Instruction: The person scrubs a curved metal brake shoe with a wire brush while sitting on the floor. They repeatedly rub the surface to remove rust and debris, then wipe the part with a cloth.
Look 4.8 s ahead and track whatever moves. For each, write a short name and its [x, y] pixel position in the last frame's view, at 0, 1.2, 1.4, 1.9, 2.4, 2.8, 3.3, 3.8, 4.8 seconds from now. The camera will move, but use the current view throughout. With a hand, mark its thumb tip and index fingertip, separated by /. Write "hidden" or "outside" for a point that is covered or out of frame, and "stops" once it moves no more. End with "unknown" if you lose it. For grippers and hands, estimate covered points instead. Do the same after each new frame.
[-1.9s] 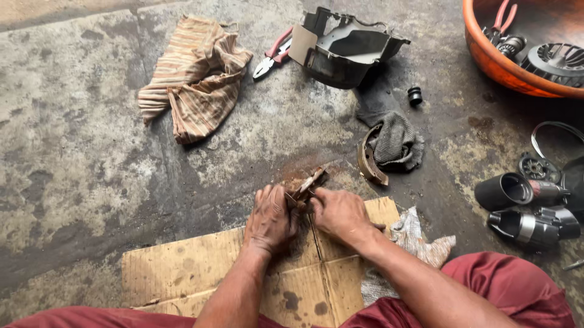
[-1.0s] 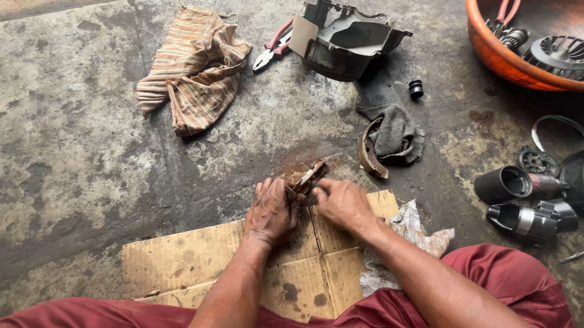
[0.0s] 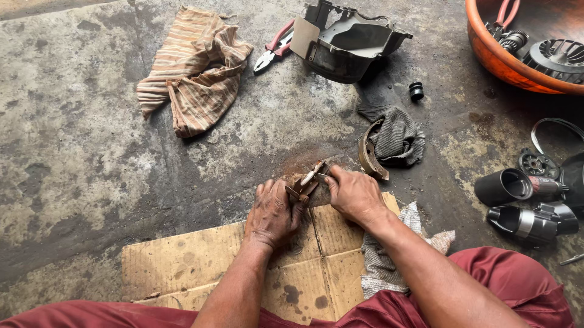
small grey abrasive scrubber: [322, 176] [308, 197] [304, 198] [305, 200] [314, 186] [317, 198] [318, 198] [321, 198] [314, 199]
right hand: [326, 180]/[334, 185] [308, 195]/[309, 207] [309, 190]/[314, 205] [312, 193]/[318, 206] [330, 188]/[327, 191] [321, 191]/[310, 187] [324, 188]/[311, 190] [322, 187]/[317, 185] [328, 188]/[316, 192]

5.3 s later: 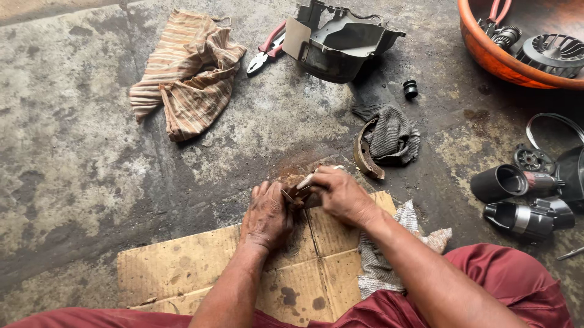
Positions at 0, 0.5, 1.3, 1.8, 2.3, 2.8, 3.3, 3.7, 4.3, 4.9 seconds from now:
small grey abrasive scrubber: [312, 198] [323, 195] [320, 192] [315, 191] [310, 192] [314, 192] [315, 190] [310, 191] [319, 184] [317, 185]
right hand: [323, 186]/[317, 188] [330, 180]/[326, 185] [329, 196]/[326, 193] [319, 187]/[323, 197] [317, 187]/[318, 191] [322, 190]/[321, 195] [320, 188]/[321, 194] [313, 183]/[317, 189] [317, 186]/[318, 190] [316, 179]/[322, 174]

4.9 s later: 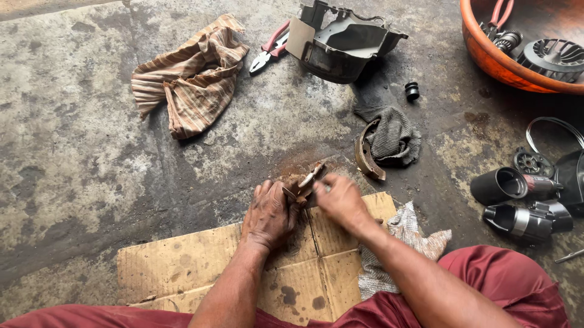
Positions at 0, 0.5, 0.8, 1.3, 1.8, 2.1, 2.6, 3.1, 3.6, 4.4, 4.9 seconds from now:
small grey abrasive scrubber: [318, 186] [321, 181] [310, 194] [310, 194] [309, 193] [308, 194] [309, 193] [309, 198] [316, 199] [304, 239] [301, 237]
right hand: [316, 180]/[322, 175] [323, 179]/[326, 181] [317, 183]/[325, 194] [319, 186]/[325, 195] [321, 187]/[320, 193] [310, 188]/[314, 180] [313, 188]/[315, 184] [313, 190]/[314, 189] [312, 189]/[314, 188] [297, 239]/[307, 234] [293, 243]/[304, 224]

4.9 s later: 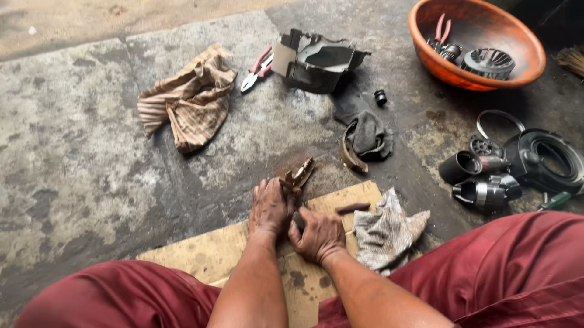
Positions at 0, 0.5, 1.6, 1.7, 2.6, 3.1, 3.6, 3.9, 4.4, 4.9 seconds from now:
small grey abrasive scrubber: [298, 221] [311, 202] [305, 187] [310, 182] [305, 189] stops
left hand: [291, 192]/[285, 186] [291, 190]/[282, 177] [290, 186]/[284, 180] [291, 186]/[284, 181] [291, 186]/[289, 174] [288, 187]/[284, 181] [288, 187]/[283, 181] [288, 187]/[286, 175] [288, 184]/[286, 183] [286, 190]/[284, 182]
right hand: [291, 226]/[300, 211] [314, 201]/[316, 214] [311, 176]/[305, 177] [311, 177]/[306, 176] [306, 177]/[301, 176] [308, 175]/[298, 176] [306, 176]/[303, 175] [312, 177]/[304, 178] [311, 177]/[310, 180] [310, 175]/[314, 181]

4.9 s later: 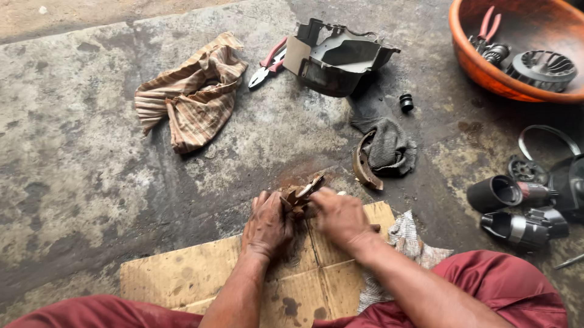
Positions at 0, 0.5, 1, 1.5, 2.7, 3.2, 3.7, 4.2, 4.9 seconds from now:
small grey abrasive scrubber: [310, 207] [309, 207] [305, 208] [311, 206] [299, 201] [307, 200] [308, 201] [310, 207] [329, 194]
right hand: [316, 192]/[320, 198] [318, 191]/[323, 200] [328, 188]/[321, 201] [326, 190]/[325, 196] [318, 202]/[318, 199] [323, 194]/[322, 201] [321, 195]/[319, 200] [317, 199]/[317, 195] [330, 195]/[331, 190]

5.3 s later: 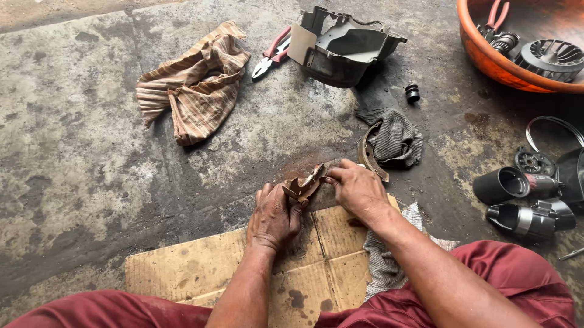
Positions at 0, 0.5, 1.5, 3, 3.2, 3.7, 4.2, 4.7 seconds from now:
small grey abrasive scrubber: [325, 190] [321, 195] [325, 195] [320, 196] [319, 198] [319, 196] [318, 199] [337, 181]
right hand: [326, 187]/[323, 190] [329, 188]/[320, 191] [331, 180]/[319, 180] [320, 186]/[314, 188] [315, 188]/[316, 185] [315, 187]/[313, 191] [319, 186]/[319, 186] [331, 183]/[333, 183]

